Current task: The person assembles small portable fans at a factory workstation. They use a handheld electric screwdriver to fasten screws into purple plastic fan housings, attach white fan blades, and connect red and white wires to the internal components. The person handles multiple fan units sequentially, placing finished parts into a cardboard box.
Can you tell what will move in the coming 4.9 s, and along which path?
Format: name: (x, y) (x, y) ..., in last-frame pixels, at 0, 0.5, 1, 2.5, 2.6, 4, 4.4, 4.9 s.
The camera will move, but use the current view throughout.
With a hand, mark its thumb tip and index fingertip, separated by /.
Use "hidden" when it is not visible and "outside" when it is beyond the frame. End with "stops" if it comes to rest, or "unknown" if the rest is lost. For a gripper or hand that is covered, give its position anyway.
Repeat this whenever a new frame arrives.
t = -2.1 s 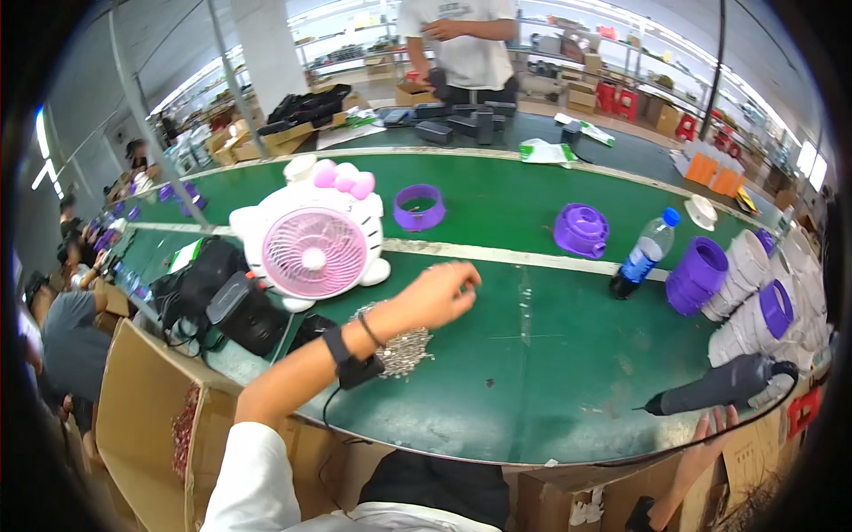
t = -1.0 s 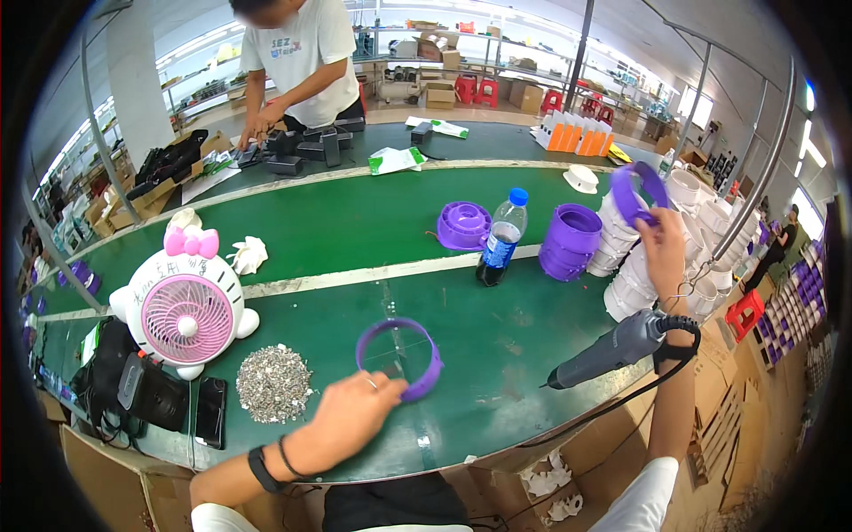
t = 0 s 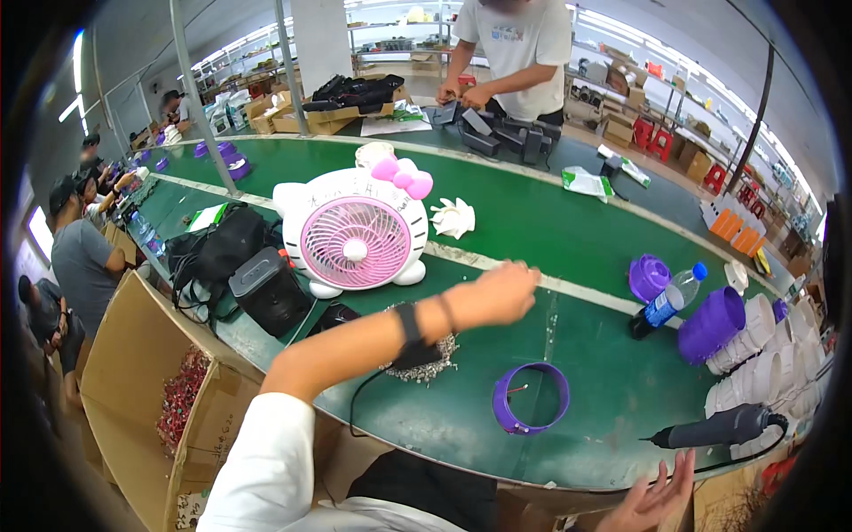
electric screwdriver: (715, 428) (715, 428) (731, 435) (575, 386) (574, 384) (556, 386) (541, 389) (564, 416)
white fan blade: (453, 217) (470, 218) (526, 529) hidden hidden hidden hidden hidden
left hand: (525, 300)/(528, 286) (459, 221)/(457, 223) (480, 510)/(492, 504) (523, 438)/(528, 428) (523, 438)/(528, 428) (512, 435)/(521, 415) (512, 435)/(521, 420) (512, 422)/(516, 412)
right hand: (645, 477)/(698, 462) (656, 435)/(694, 424) (699, 431)/(717, 412) (580, 390)/(587, 392) (581, 390)/(587, 392) (566, 386)/(580, 385) (566, 389)/(571, 395) (604, 405)/(607, 397)

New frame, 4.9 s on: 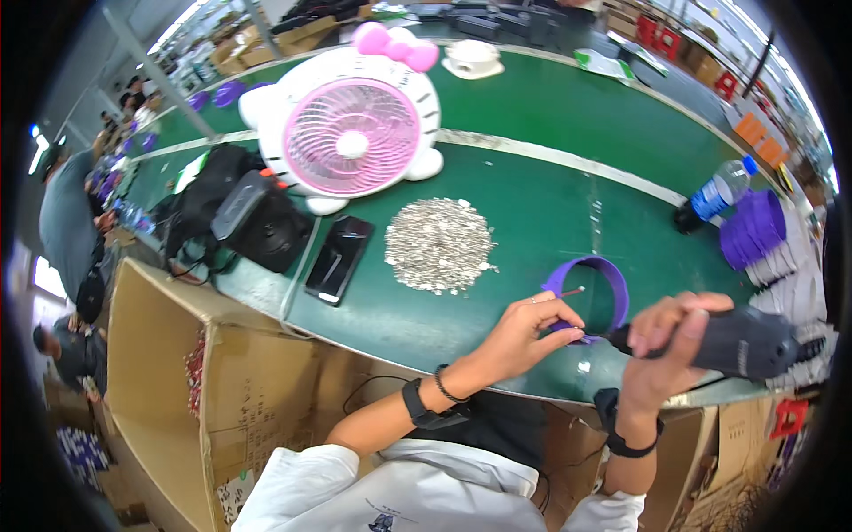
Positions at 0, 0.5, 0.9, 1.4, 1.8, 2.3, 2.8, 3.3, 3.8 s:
purple ring housing: (586, 298) (591, 303) (590, 298) (602, 316) (628, 359) (657, 512) (635, 468) (635, 468) (582, 451)
electric screwdriver: (719, 342) (746, 349) (778, 360) stops
red wire with connector: (570, 293) (576, 294) (571, 293) (565, 230) (554, 164) (544, 202) stops
left hand: (571, 335)/(576, 322) (487, 254)/(485, 232) (569, 347)/(586, 336) (562, 362)/(588, 354) (538, 221)/(548, 201) (518, 357)/(525, 345) (501, 346)/(505, 346) (528, 386)/(535, 360) (584, 387)/(628, 356)
right hand: (698, 316)/(695, 305) (728, 322)/(739, 304) (608, 350)/(654, 312) (593, 364)/(618, 353) (615, 411)/(634, 404) outside (655, 503)/(666, 496) (631, 495)/(626, 498) (544, 448)/(541, 449)

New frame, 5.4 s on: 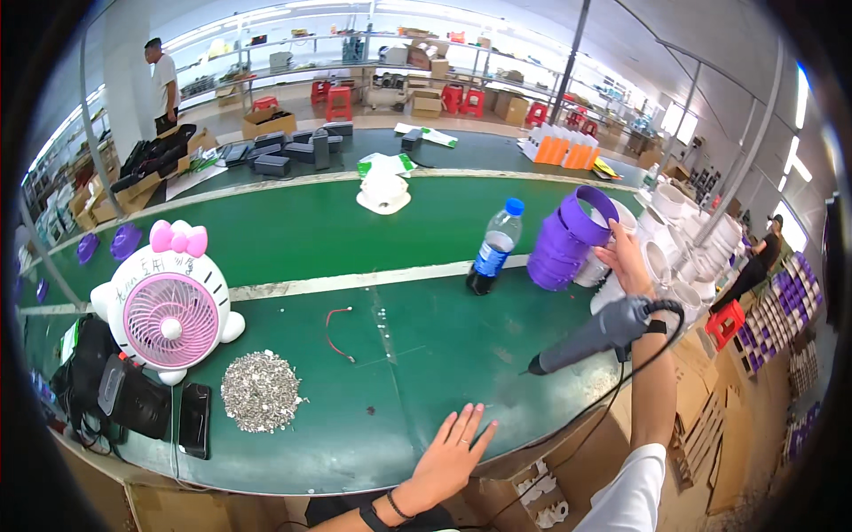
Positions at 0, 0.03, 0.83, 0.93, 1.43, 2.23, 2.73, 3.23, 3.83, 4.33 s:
purple ring housing: (588, 215) (583, 214) (561, 221) (561, 221) hidden hidden hidden hidden hidden hidden
left hand: (463, 455)/(491, 421) (463, 456)/(491, 421) (465, 464)/(462, 459) (442, 455)/(432, 458) (376, 374)/(381, 384) (326, 371)/(324, 349) (313, 369)/(305, 346) (341, 377)/(337, 365) (345, 378)/(343, 378) (341, 368)/(343, 367)
right hand: (611, 221)/(608, 235) (606, 217)/(603, 232) (634, 329)/(645, 313) (585, 355)/(594, 333) (371, 364)/(372, 339) (360, 364)/(357, 334) (362, 372)/(356, 343) (354, 353)/(357, 349) (396, 322)/(392, 317) (350, 356)/(369, 301)

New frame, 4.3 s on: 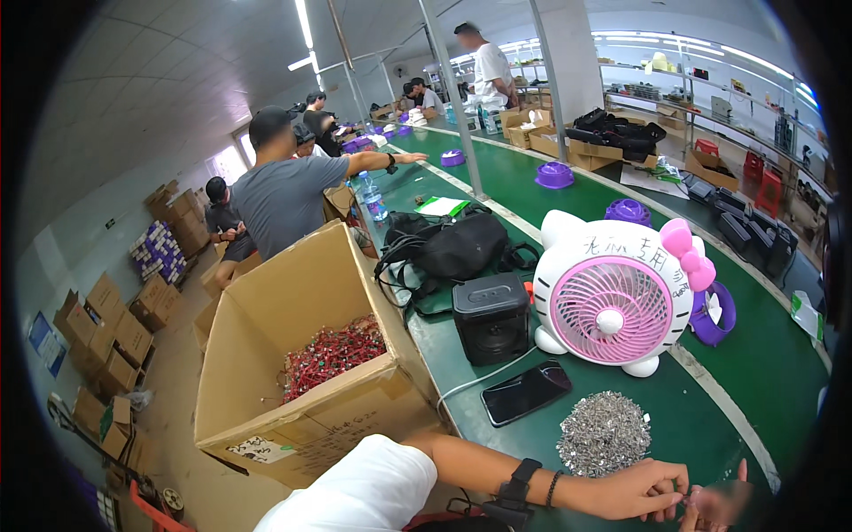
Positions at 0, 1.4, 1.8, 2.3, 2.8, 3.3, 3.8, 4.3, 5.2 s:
red wire with connector: hidden (684, 514) (687, 513) (704, 492) (704, 496) (697, 499) (686, 507) (681, 514) (681, 507)
left hand: (677, 497)/(676, 496) outside/(650, 530) outside/(653, 531) outside/(656, 527) (658, 525)/(656, 519) outside/(654, 525) (668, 516)/(662, 518) stops
right hand: (692, 496)/(742, 465) (703, 497)/(714, 486) (710, 497)/(724, 490) (698, 496)/(726, 489) (705, 495)/(706, 489) (692, 504)/(698, 494) (687, 504)/(695, 496) (688, 505)/(700, 498) (680, 504)/(690, 492)

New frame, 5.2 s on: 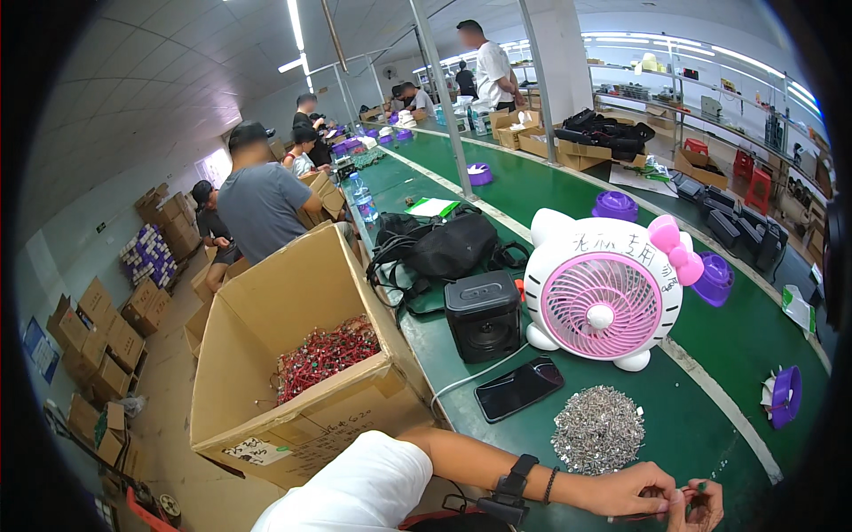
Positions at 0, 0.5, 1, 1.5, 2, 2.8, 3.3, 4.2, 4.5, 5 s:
purple ring housing: (785, 396) (785, 396) (785, 396) (785, 396) (785, 396) hidden (805, 352) hidden hidden hidden
white fan blade: (768, 394) (768, 394) (768, 394) (768, 394) (768, 394) (768, 394) (768, 394) hidden hidden outside
red wire with connector: (679, 497) (688, 490) (693, 484) (681, 495) (673, 489) (679, 508) stops
left hand: (666, 509)/(659, 511) (666, 510)/(659, 509) (664, 512)/(655, 504) (662, 516)/(657, 512) (653, 518)/(645, 510) (641, 507)/(663, 485) (650, 490)/(668, 470) (645, 497)/(657, 486) (643, 495)/(659, 480) outside/(634, 530)
right hand: (678, 495)/(688, 483) (678, 500)/(693, 486) (678, 495)/(698, 472) (676, 497)/(706, 477) (665, 495)/(673, 491) unknown

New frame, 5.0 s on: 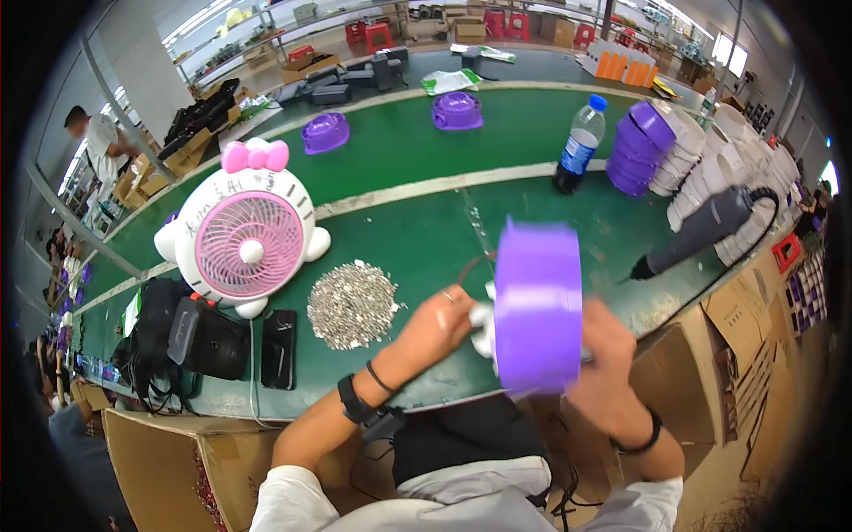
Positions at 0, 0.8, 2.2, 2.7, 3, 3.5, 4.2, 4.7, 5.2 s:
purple ring housing: (539, 307) (585, 378) (447, 304) (452, 295) (449, 290) (486, 275) (496, 274) (498, 275) (499, 268)
electric screwdriver: (699, 230) (699, 230) (631, 251) (584, 271) (607, 269) (606, 260) (608, 253) (613, 254) (606, 252)
red wire with connector: hidden (572, 396) (502, 322) (506, 324) (495, 325) (531, 283) stops
left hand: (475, 323)/(478, 313) (520, 431)/(532, 347) (495, 346)/(493, 330) (486, 351)/(489, 335) (459, 348)/(473, 328) (515, 341)/(517, 313) (526, 330)/(525, 323) (534, 332)/(533, 320) (477, 310)/(480, 299)
right hand: (561, 340)/(558, 331) (587, 430)/(590, 425) (617, 238)/(617, 229) (539, 277)/(554, 257) (583, 261)/(581, 243) (572, 253)/(581, 242) (571, 252)/(579, 245) (578, 252)/(582, 243) (568, 252)/(574, 246)

